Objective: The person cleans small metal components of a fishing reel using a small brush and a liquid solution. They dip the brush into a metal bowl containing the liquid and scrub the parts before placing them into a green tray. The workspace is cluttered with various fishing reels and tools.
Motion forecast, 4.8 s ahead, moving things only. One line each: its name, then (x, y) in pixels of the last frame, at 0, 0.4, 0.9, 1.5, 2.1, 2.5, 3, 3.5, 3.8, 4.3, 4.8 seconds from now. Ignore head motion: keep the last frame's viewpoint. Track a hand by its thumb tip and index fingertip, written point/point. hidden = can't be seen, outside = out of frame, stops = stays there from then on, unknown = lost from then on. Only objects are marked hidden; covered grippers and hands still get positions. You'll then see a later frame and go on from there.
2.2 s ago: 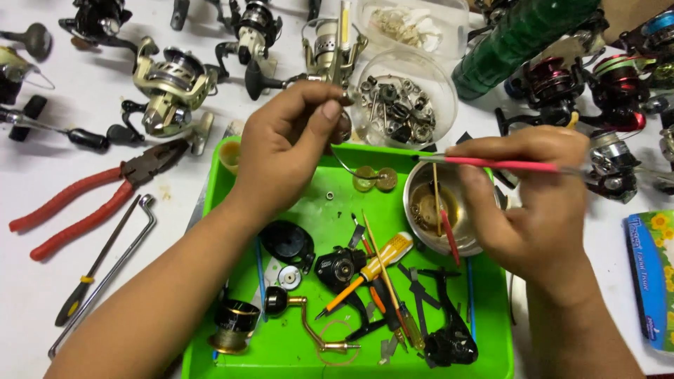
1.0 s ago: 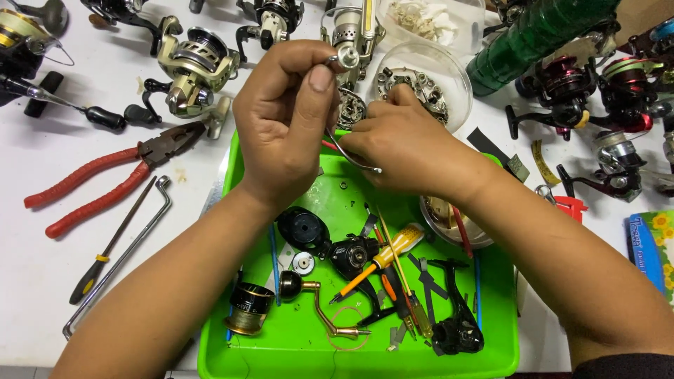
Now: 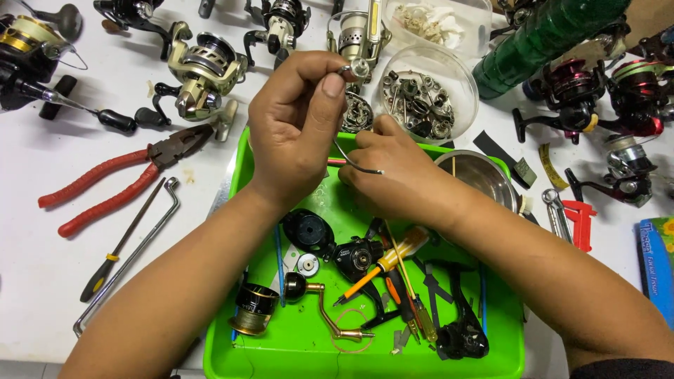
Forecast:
curved silver bail wire: (338, 145) (374, 183) (382, 186) (391, 191) (391, 191) (389, 190) (384, 188) (352, 141) (321, 155) (301, 188) (296, 182)
small silver ring bearing: (415, 150) (458, 125) (427, 143) (427, 147) (425, 150) (424, 149) (421, 144) hidden hidden hidden hidden
left hand: (335, 84)/(347, 78) (397, 132)/(402, 130) (406, 148)/(411, 144) (410, 153)/(415, 146) (411, 154)/(416, 147) (409, 153)/(415, 145) (406, 150)/(412, 144) (389, 113)/(398, 110) (318, 91)/(325, 101) (279, 156)/(286, 150) (261, 166)/(267, 163)
right hand: (353, 176)/(366, 183) (455, 131)/(457, 125) (433, 149)/(440, 141) (433, 152)/(443, 143) (434, 153)/(439, 150) (433, 149)/(439, 149) (424, 147)/(433, 144) (479, 141)/(479, 112) (413, 197)/(409, 179) (390, 171)/(396, 163) (427, 142)/(426, 134)

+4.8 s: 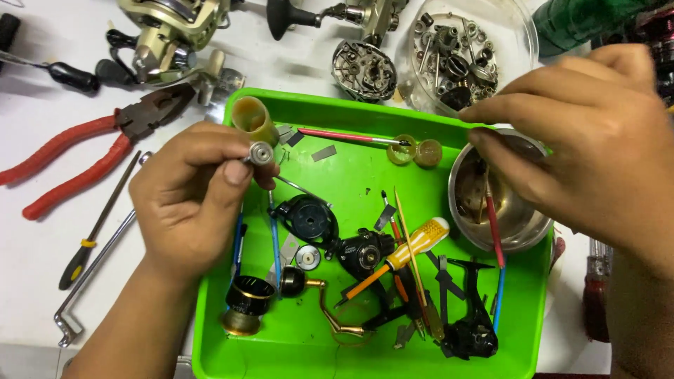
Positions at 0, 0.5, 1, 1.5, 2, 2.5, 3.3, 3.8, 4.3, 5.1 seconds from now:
curved silver bail wire: (290, 184) (294, 179) (291, 183) (305, 188) (375, 202) (376, 208) (382, 179) (382, 178) (331, 138) (367, 202)
left hand: (242, 165)/(251, 158) (239, 162)/(246, 157) (247, 158)/(255, 151) (283, 162)/(298, 155) (372, 176)/(382, 173) (371, 185)/(383, 178) (367, 189)/(384, 175) (365, 192)/(383, 177) (293, 136)/(304, 118) (322, 192)/(331, 168)
right hand: (466, 130)/(467, 119) (463, 164)/(463, 162) (402, 188)/(417, 192) (413, 187)/(408, 179) (424, 179)/(432, 175) (415, 182)/(415, 178) (397, 189)/(409, 180) (397, 185)/(412, 188) (401, 211)/(388, 186) (377, 226)/(381, 210)

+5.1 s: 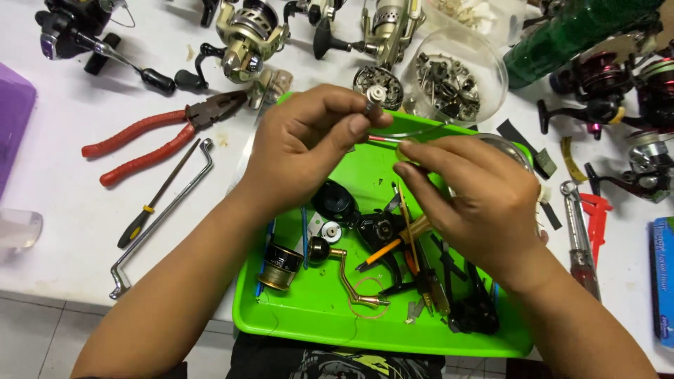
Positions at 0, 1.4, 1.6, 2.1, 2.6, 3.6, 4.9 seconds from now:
curved silver bail wire: (395, 134) (551, 119) (543, 121) (513, 136) (506, 133) (455, 142) (437, 164)
black reel rotor: (334, 201) (356, 154) (376, 113) (390, 126) (389, 126) (383, 136) (379, 131)
left hand: (366, 125)/(371, 112) (351, 185)/(371, 141) (392, 150)/(383, 102) (394, 137)/(406, 105) (398, 141)/(409, 108) (397, 148)/(402, 117) (397, 127)/(408, 103)
right hand: (399, 163)/(402, 147) (539, 134)/(533, 124) (533, 136)/(524, 129) (508, 142)/(496, 139) (502, 134)/(490, 135) (464, 167)/(470, 154) (447, 185)/(436, 173)

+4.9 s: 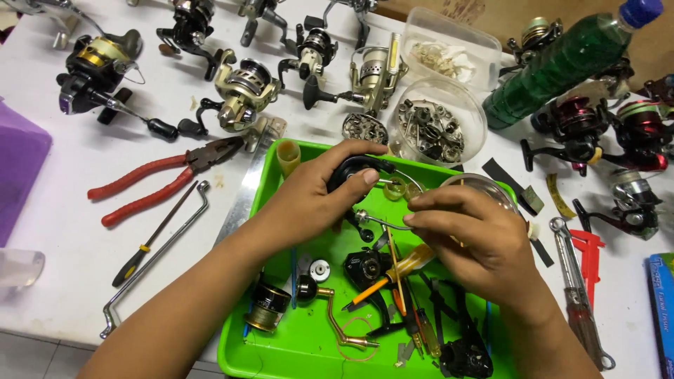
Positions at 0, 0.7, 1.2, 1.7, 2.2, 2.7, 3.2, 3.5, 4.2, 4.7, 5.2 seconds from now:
curved silver bail wire: (413, 208) (407, 212) (412, 210) (417, 211) (429, 197) (433, 211) (433, 224) (427, 216) (450, 194) (455, 190) (473, 156)
black reel rotor: (354, 181) (354, 187) (357, 187) (356, 186) (362, 192) (358, 195) (355, 198) (348, 194) (352, 190) (358, 193) (363, 186)
left hand: (372, 176)/(384, 152) (376, 181)/(385, 165) (375, 183)/(393, 165) (376, 183)/(392, 168) (383, 200)/(396, 173) (384, 195)/(395, 180) (384, 199)/(393, 187) (374, 190)/(383, 178) (362, 175)/(382, 154) (363, 185)/(387, 154) (364, 192)/(381, 148)
right hand: (423, 229)/(411, 218) (419, 232)/(396, 219) (420, 225)/(407, 215) (416, 231)/(409, 220) (444, 212)/(442, 199) (443, 224)/(442, 214) (433, 257)/(421, 248) (473, 228)/(475, 212) (449, 201)/(441, 176) (460, 187)/(447, 166) (470, 156)/(451, 154)

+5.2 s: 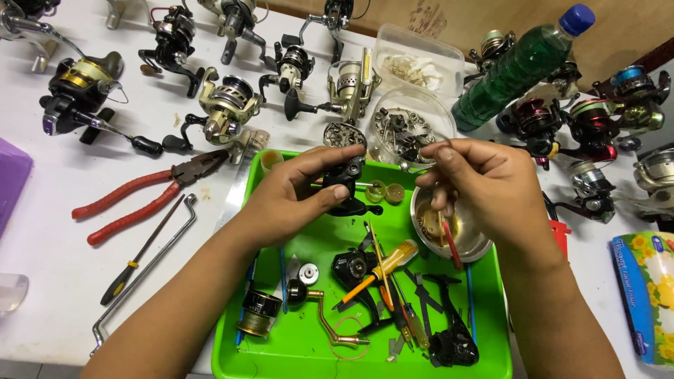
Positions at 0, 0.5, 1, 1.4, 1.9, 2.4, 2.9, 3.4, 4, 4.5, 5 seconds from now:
curved silver bail wire: (442, 153) (459, 146) (427, 177) (427, 180) (421, 183) (419, 188) (425, 195) (422, 188) (416, 193) (411, 189) (398, 183)
left hand: (346, 191)/(359, 150) (343, 185)/(352, 143) (343, 187)/(353, 145) (344, 190)/(355, 148) (350, 199)/(356, 154) (355, 198)/(360, 159) (359, 203)/(366, 167) (358, 200)/(358, 146) (360, 200)/(358, 157) (354, 192)/(356, 153) (342, 175)/(346, 150)
right hand: (439, 153)/(423, 153) (456, 164)/(441, 192) (428, 193)/(420, 226) (430, 187)/(424, 227) (426, 183)/(426, 224) (425, 188)/(424, 229) (429, 193)/(432, 237) (421, 189)/(406, 178) (410, 180)/(404, 165) (403, 180)/(397, 162) (385, 190)/(383, 156)

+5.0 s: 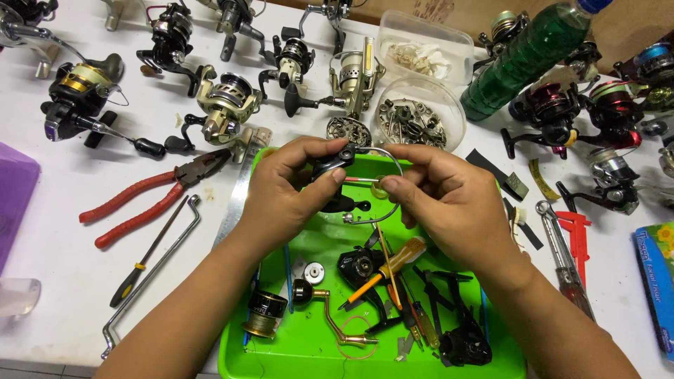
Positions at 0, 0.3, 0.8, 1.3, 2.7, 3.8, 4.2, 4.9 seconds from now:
curved silver bail wire: (400, 179) (389, 178) (390, 173) (389, 165) (414, 171) (447, 176) (428, 143) (418, 159)
black reel rotor: (333, 179) (326, 177) (325, 177) (325, 175) (347, 189) (351, 187) (347, 171) (346, 180)
left hand: (342, 173)/(346, 146) (333, 162)/(337, 142) (333, 159)/(336, 145) (332, 159)/(334, 139) (361, 210)/(346, 172) (355, 192)/(359, 172) (362, 204)/(381, 194) (363, 205)/(349, 163)
right hand: (386, 187)/(385, 152) (371, 204)/(374, 142) (379, 187)/(366, 153) (382, 183)/(377, 133) (404, 154)/(397, 142) (457, 171)/(408, 152) (420, 109)/(416, 147) (423, 147)/(408, 142)

